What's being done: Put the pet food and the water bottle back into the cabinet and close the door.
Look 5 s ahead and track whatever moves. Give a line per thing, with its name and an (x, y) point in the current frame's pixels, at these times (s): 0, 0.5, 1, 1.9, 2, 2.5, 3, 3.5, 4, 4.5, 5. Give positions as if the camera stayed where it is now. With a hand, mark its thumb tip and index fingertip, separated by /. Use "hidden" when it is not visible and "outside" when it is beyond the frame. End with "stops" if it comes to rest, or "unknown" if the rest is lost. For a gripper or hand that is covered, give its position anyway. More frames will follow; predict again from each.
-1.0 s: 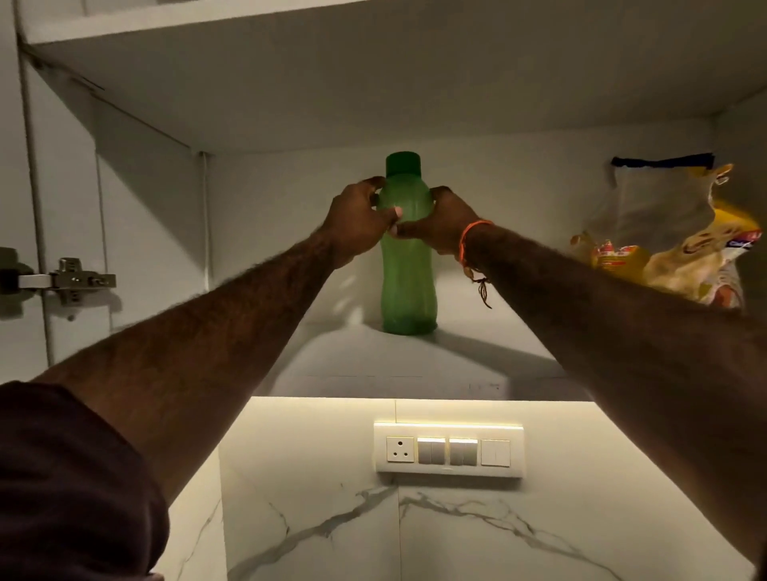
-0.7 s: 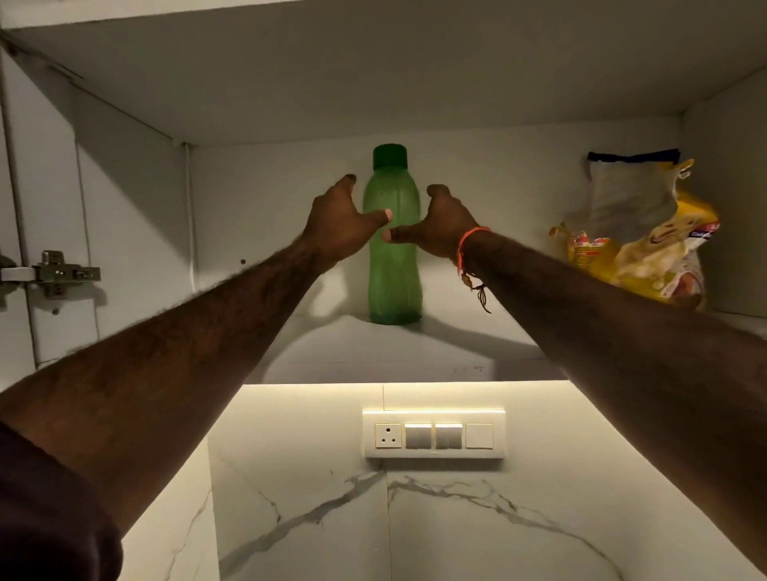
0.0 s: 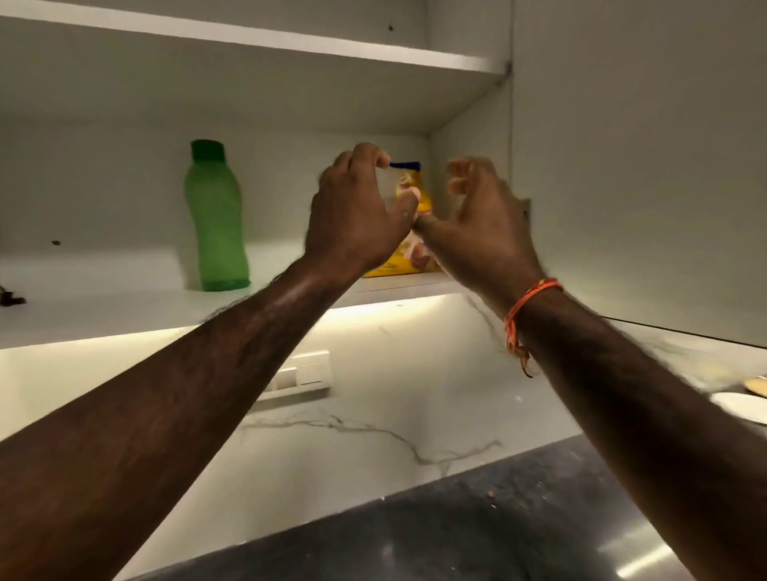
brown cabinet door with instruction sheet: (641, 168) (641, 168) outside (435, 97) (400, 101) (374, 115) (354, 132) (250, 155) stops
left hand: (416, 190)/(385, 162) outside/(680, 47) outside (363, 150)/(379, 82) (312, 162)/(320, 87) (252, 197)/(219, 118) (241, 212)/(209, 152) outside unknown
right hand: (412, 200)/(450, 157) outside outside (325, 280)/(402, 142) (284, 278)/(354, 160) (234, 280)/(276, 213) (239, 284)/(267, 228) outside unknown

